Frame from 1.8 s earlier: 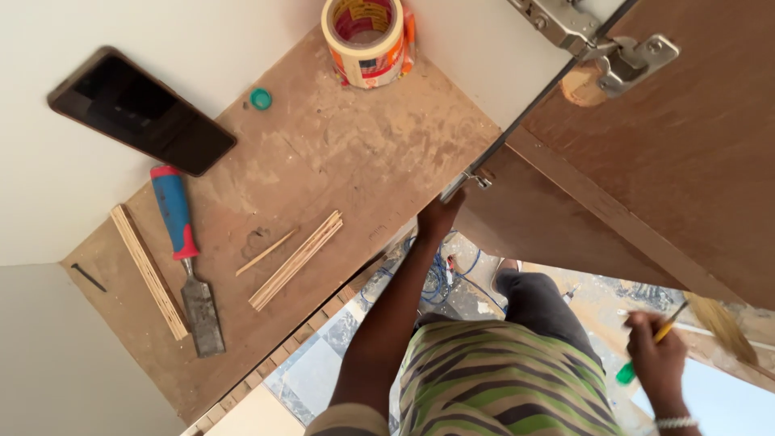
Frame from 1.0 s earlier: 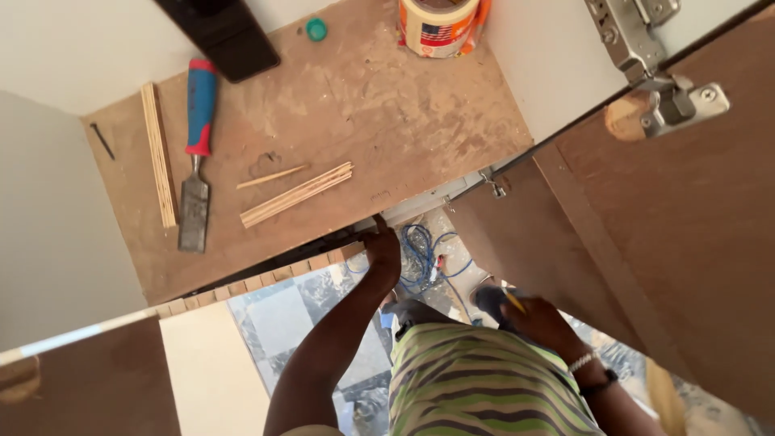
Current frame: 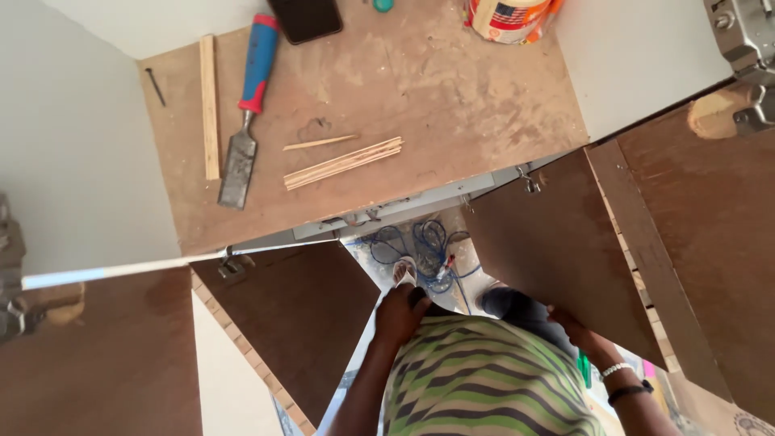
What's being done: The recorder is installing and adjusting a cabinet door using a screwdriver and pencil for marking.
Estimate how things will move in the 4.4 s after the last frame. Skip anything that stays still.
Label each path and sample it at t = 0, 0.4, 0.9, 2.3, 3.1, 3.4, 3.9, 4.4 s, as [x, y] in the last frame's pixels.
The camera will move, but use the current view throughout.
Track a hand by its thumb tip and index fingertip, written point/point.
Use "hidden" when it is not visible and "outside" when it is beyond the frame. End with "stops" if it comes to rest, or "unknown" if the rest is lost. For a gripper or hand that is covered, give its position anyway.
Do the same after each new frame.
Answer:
green and yellow screwdriver: [581, 356] [583, 376] [456, 198] hidden hidden hidden hidden hidden
short plywood cabinet door: [297, 321] [228, 289] stops
short plywood cabinet door: [557, 248] [557, 240] [557, 240] [576, 257] [538, 241] [542, 251] [533, 219] [534, 218]
left hand: [429, 300]/[414, 287] [432, 228]/[433, 225] [445, 223]/[447, 227] [368, 193]/[366, 174] [377, 186]/[372, 161] [384, 182]/[380, 155] [388, 184]/[387, 157] [398, 172]/[395, 148]
right hand: [552, 308]/[555, 316] [561, 345]/[554, 365] [473, 173]/[465, 178] [636, 349]/[643, 353] [616, 332]/[630, 328] [620, 337]/[636, 328] [606, 309]/[623, 306] [604, 306]/[624, 302]

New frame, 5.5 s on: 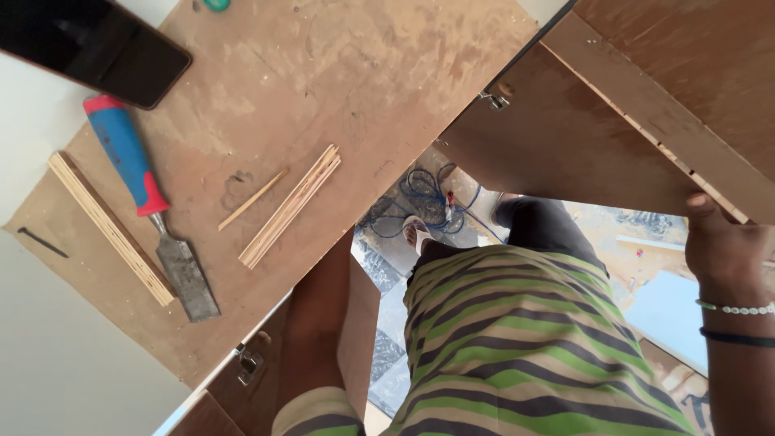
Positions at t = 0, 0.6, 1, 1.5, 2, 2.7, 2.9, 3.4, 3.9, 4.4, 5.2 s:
green and yellow screwdriver: hidden [389, 148] [403, 280] [422, 338] [431, 317] [437, 334] [486, 347] [534, 319] [536, 320] [536, 321] [545, 310]
short plywood cabinet door: [559, 139] [546, 144] [493, 191] [508, 204] stops
tall plywood cabinet door: [690, 73] [690, 73] [690, 73] [690, 73] [742, 57] [510, 255] stops
left hand: [398, 126]/[381, 113] [399, 149]/[385, 147] [408, 281]/[408, 290] [429, 339]/[431, 351] [439, 318]/[438, 327] [447, 338]/[447, 345] [488, 349]/[473, 339] [531, 320]/[512, 304] [520, 319]/[508, 311] [525, 323]/[511, 315] [534, 319]/[515, 305]
right hand: [693, 195]/[704, 182] [636, 216]/[647, 197] [469, 355]/[470, 281] [707, 296]/[711, 295] [644, 369]/[725, 319] [482, 404]/[463, 373] [497, 357]/[477, 334] [547, 326]/[536, 315] [547, 329]/[538, 319] [546, 328]/[538, 319] [557, 315]/[543, 300]

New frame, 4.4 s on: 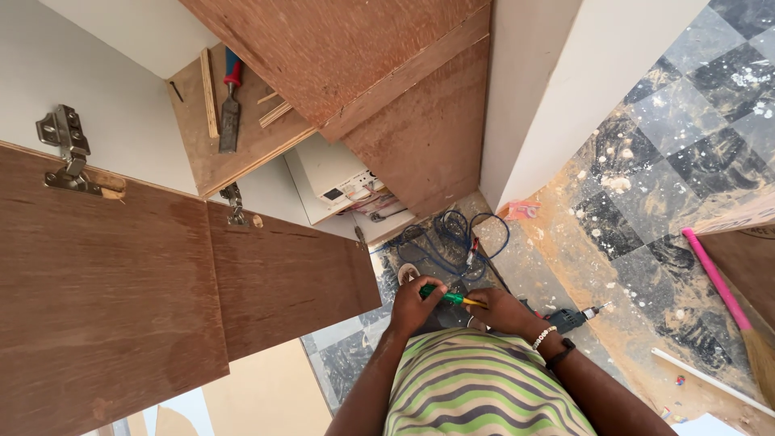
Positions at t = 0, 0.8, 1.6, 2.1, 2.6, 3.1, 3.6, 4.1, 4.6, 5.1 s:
green and yellow screwdriver: [460, 299] [457, 268] [457, 268] [459, 265] [467, 268] [464, 265] [464, 265] [466, 265] [482, 266] [479, 265]
left hand: [445, 288]/[440, 286] [440, 262]/[432, 252] [441, 264]/[434, 254] [421, 243]/[399, 220] [379, 162]/[319, 124] [382, 175]/[328, 143] [377, 162]/[320, 127] [364, 160]/[341, 150] [359, 129]/[352, 133] [355, 133]/[338, 126]
right hand: [467, 310]/[466, 306] [467, 278]/[462, 267] [468, 276]/[465, 265] [469, 276]/[465, 265] [476, 278]/[473, 268] [474, 275]/[472, 266] [473, 274]/[470, 265] [474, 273]/[471, 264] [490, 278]/[487, 269] [487, 276]/[484, 266]

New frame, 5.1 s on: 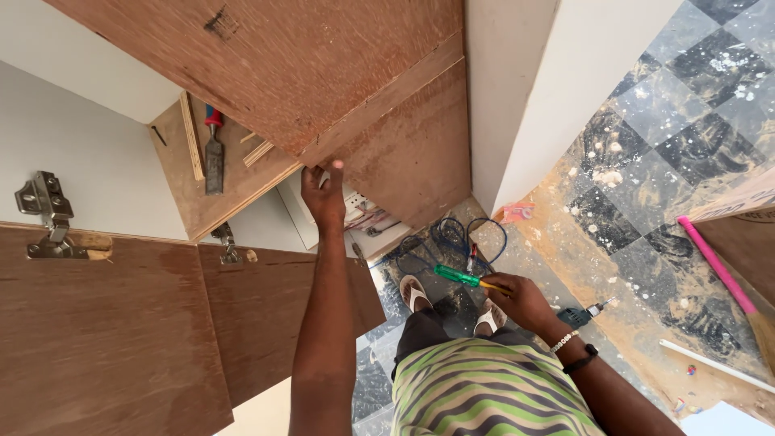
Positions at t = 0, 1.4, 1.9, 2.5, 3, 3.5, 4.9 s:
green and yellow screwdriver: [478, 282] [448, 109] [489, 234] [603, 243] [609, 234] [576, 269] [408, 142]
short plywood cabinet door: [409, 153] [409, 153] [406, 156] [501, 169] [508, 166] [523, 152] [523, 152]
left hand: [341, 161]/[323, 155] [347, 160]/[328, 151] [347, 166]/[336, 160] [549, 237]/[532, 202] [580, 256]/[553, 187] [492, 214]/[504, 209] [400, 138]/[397, 135]
right hand: [487, 293]/[484, 282] [441, 106]/[463, 66] [478, 235]/[474, 228] [568, 232]/[568, 202] [591, 212]/[592, 198] [561, 264]/[556, 266] [449, 111]/[445, 112]

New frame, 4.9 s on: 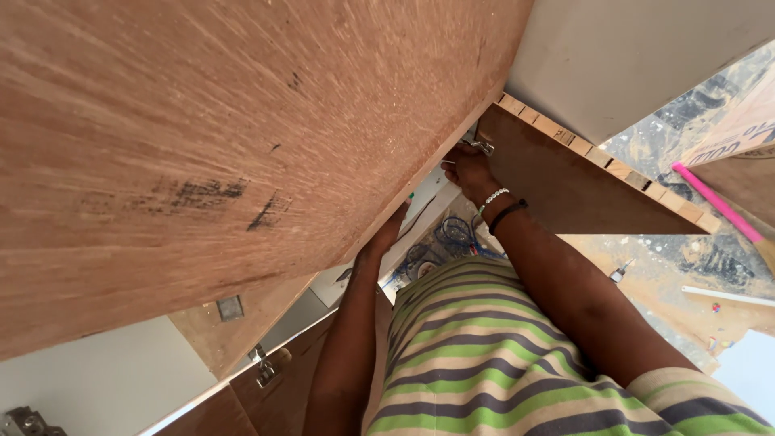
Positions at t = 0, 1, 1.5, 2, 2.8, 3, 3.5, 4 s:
green and yellow screwdriver: [413, 195] hidden hidden hidden [423, 240] [420, 299] [456, 392] [514, 393]
short plywood cabinet door: [569, 188] [569, 188] [569, 188] [569, 188] [569, 188] [570, 226] [441, 228] [441, 228]
left hand: [407, 198]/[400, 192] [408, 212]/[395, 200] [413, 216]/[401, 201] [413, 214]/[400, 202] [418, 251]/[416, 246] [421, 306]/[415, 301] [457, 401]/[450, 396] [522, 392]/[512, 383]
right hand: [448, 147]/[444, 149] [452, 162]/[448, 166] [445, 169]/[437, 171] [445, 176]/[440, 177] [678, 282]/[667, 261] [696, 287]/[678, 249] outside [527, 411]/[504, 380]

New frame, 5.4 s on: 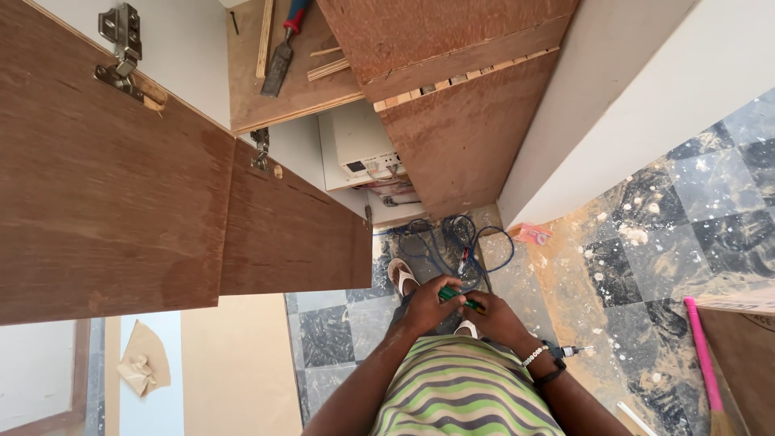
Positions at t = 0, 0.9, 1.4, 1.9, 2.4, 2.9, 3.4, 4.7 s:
green and yellow screwdriver: [463, 300] [461, 303] [458, 304] [447, 292] [450, 291] [452, 271] [548, 123] [529, 262]
left hand: [465, 300]/[459, 282] [462, 304]/[456, 287] [458, 304]/[453, 289] [454, 296]/[449, 288] [434, 286]/[429, 284] [438, 264]/[436, 264] [412, 135]/[392, 122] [411, 127]/[406, 116]
right hand: [461, 310]/[461, 304] [459, 314]/[459, 304] [456, 314]/[457, 305] [458, 295]/[461, 276] [483, 107]/[552, 59] [450, 280]/[447, 262] [533, 121]/[546, 105] [521, 259]/[528, 248]

